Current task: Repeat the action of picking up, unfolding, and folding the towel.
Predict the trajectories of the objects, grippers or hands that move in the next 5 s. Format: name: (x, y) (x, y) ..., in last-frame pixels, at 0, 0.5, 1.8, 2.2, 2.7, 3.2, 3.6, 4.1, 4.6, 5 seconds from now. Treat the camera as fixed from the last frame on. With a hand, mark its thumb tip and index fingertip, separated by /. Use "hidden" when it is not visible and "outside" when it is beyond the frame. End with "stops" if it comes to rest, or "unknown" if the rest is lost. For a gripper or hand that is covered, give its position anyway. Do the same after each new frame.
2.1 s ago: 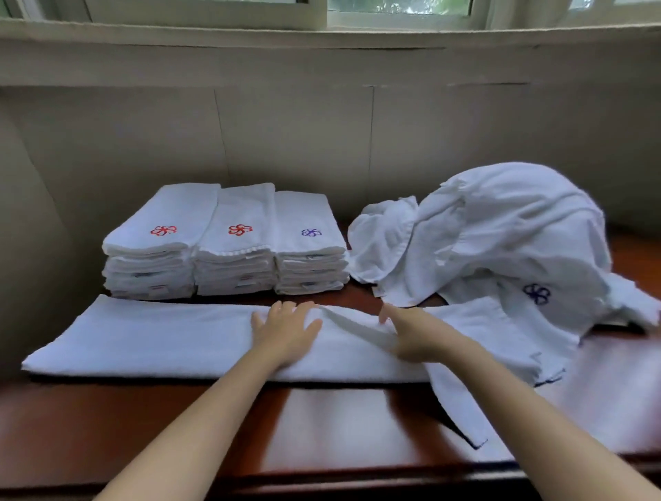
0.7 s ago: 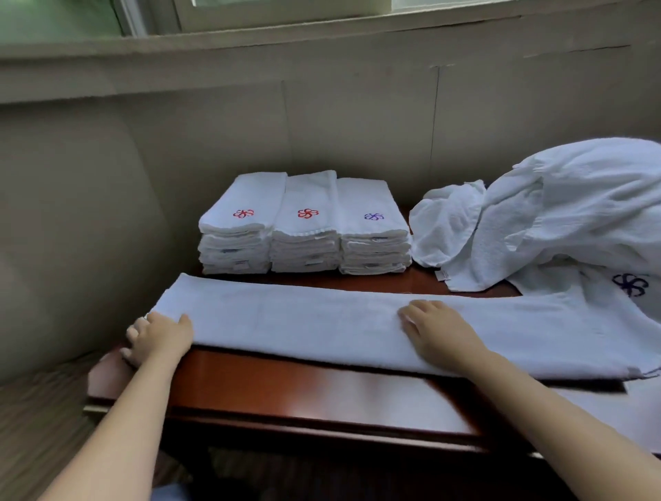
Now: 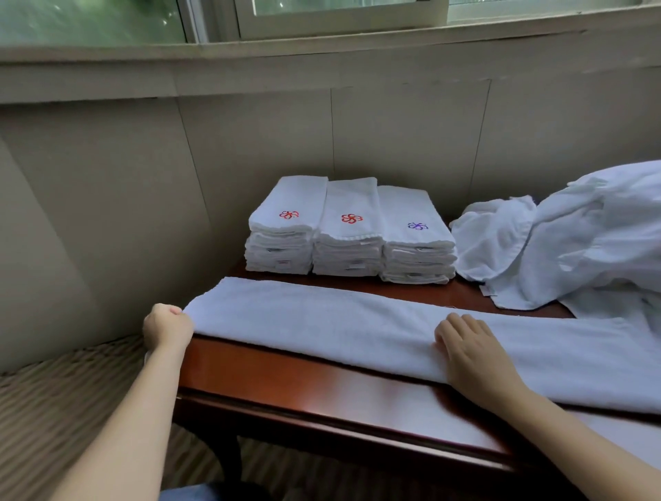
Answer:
white towel with red flower logo: (413, 339) (418, 339) (399, 342) (400, 341) (404, 341) (461, 354) (490, 342) (492, 355) (512, 352) (523, 361)
left hand: (174, 325)/(179, 320) (278, 293)/(279, 283) (480, 354)/(457, 311) (309, 304)/(285, 291) (232, 301)/(216, 308) (446, 357)/(457, 340) (400, 291)/(405, 291) (415, 303)/(411, 298) (428, 309)/(385, 288) (449, 333)/(393, 302)
right hand: (449, 342)/(448, 351) (448, 342)/(450, 328) (497, 331)/(503, 311) (512, 324)/(532, 314) (397, 342)/(393, 318) (460, 315)/(449, 322) (584, 318)/(573, 309) (571, 323)/(570, 332) (626, 314)/(618, 316) (647, 333)/(642, 326)

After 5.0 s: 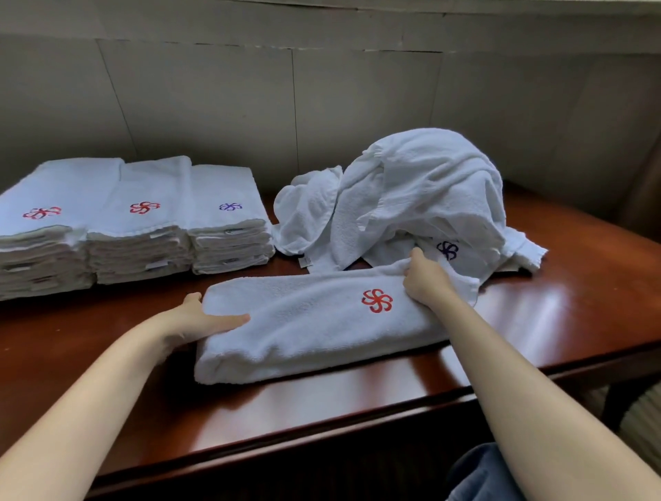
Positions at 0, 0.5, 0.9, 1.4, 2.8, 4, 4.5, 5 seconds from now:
white towel with red flower logo: (330, 322) (315, 318) (301, 320) (295, 321) (256, 372) (227, 199) (226, 195) (224, 188)
left hand: (254, 317)/(204, 297) (230, 314)/(187, 275) (207, 317)/(202, 296) (259, 307)/(243, 281) (199, 323)/(194, 291) (195, 183)/(185, 172) (207, 176)/(204, 166) (211, 196)/(202, 183)
right hand: (414, 272)/(412, 266) (412, 274)/(409, 262) (398, 283)/(396, 276) (335, 288)/(334, 286) (269, 311)/(246, 295) (234, 177)/(239, 168) (226, 178)/(230, 180) (218, 200)/(218, 197)

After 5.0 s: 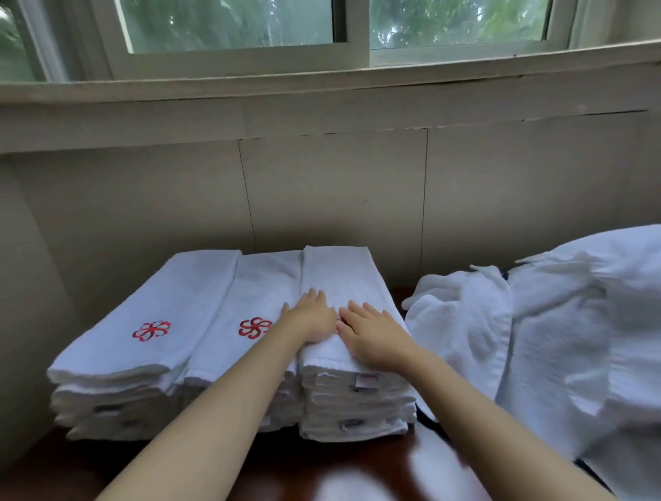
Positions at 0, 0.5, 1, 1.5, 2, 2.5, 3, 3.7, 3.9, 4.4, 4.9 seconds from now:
white towel with red flower logo: (599, 305) (599, 305) (599, 305) (599, 305) (594, 306) (617, 328) (600, 392) outside outside outside (373, 293)
left hand: (329, 307)/(318, 286) (390, 426)/(355, 366) (619, 494)/(583, 454) outside (629, 406)/(594, 394) outside outside outside outside unknown
right hand: (339, 319)/(337, 310) (510, 462)/(490, 416) outside outside outside outside outside unknown

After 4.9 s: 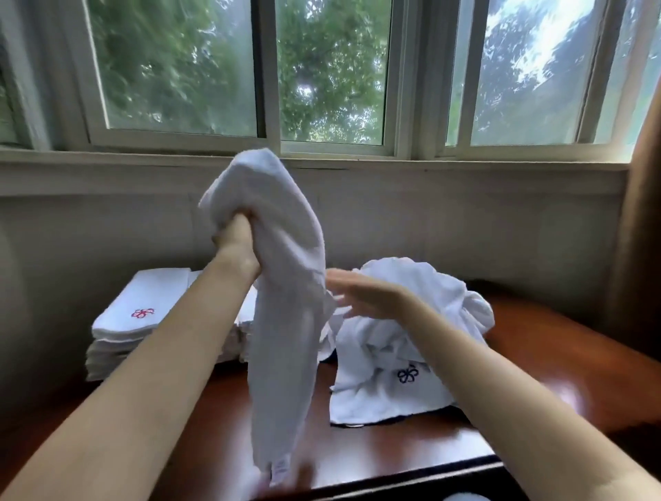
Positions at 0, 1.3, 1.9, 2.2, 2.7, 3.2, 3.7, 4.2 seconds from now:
white towel with red flower logo: (281, 289) (274, 408) (277, 432) (280, 430) (231, 468) (238, 464) (233, 444) (234, 453)
left hand: (250, 206)/(253, 219) (151, 348)/(148, 340) (273, 437)/(255, 423) (279, 453)/(277, 418) (152, 435)/(167, 440) (181, 410)/(176, 403) (149, 410)/(132, 408) (190, 396)/(180, 401)
right hand: (312, 283)/(307, 287) (370, 348)/(368, 341) (374, 353)/(384, 326) (364, 355)/(369, 349) (272, 438)/(289, 444) (298, 398)/(302, 388) (320, 369)/(320, 367) (282, 416)/(288, 387)

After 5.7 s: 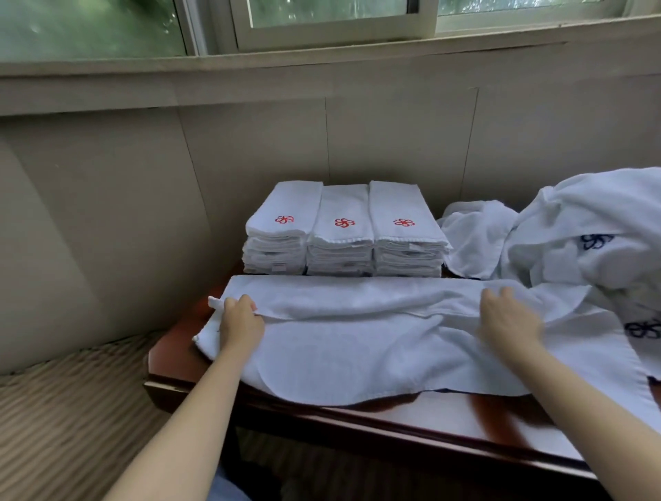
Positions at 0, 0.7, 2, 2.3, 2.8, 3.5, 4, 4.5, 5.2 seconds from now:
white towel with red flower logo: (398, 339) (403, 353) (429, 355) (425, 356) (402, 358) (395, 368) (393, 363) (365, 357) (379, 361)
left hand: (250, 315)/(253, 312) (297, 305)/(299, 300) (552, 239)/(552, 253) (599, 399)/(596, 356) (458, 345)/(441, 311) (350, 322)/(343, 305) (338, 313)/(318, 297) (230, 312)/(198, 314) (283, 314)/(267, 319)
right hand: (484, 312)/(487, 300) (494, 341)/(485, 340) (602, 332)/(599, 320) (599, 315)/(602, 306) (642, 331)/(632, 305) (580, 324)/(577, 331) (547, 315)/(540, 300) (350, 317)/(354, 298) (504, 324)/(521, 311)

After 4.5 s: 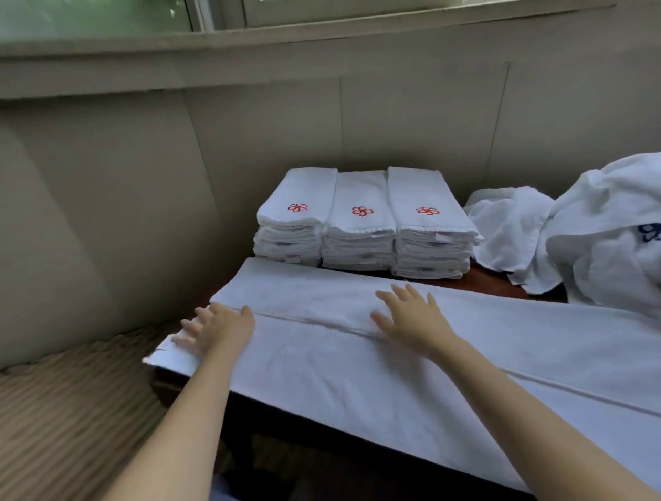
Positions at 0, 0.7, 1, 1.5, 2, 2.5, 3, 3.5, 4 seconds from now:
white towel with red flower logo: (387, 356) (403, 362) (392, 362) (424, 366) (425, 356) (386, 313) (383, 321) (376, 341) (399, 338)
left hand: (241, 307)/(208, 308) (298, 309)/(281, 314) (404, 308)/(393, 291) (423, 395)/(429, 346) (257, 346)/(265, 344) (256, 251)/(258, 263) (260, 266)/(253, 274) (234, 284)/(228, 291) (246, 278)/(249, 269)
right hand: (371, 314)/(375, 293) (545, 323)/(562, 309) (600, 327)/(619, 311) (448, 403)/(439, 363) (502, 400)/(462, 360) (487, 291)/(496, 301) (489, 307)/(493, 311) (434, 308)/(433, 309) (436, 300)/(443, 295)

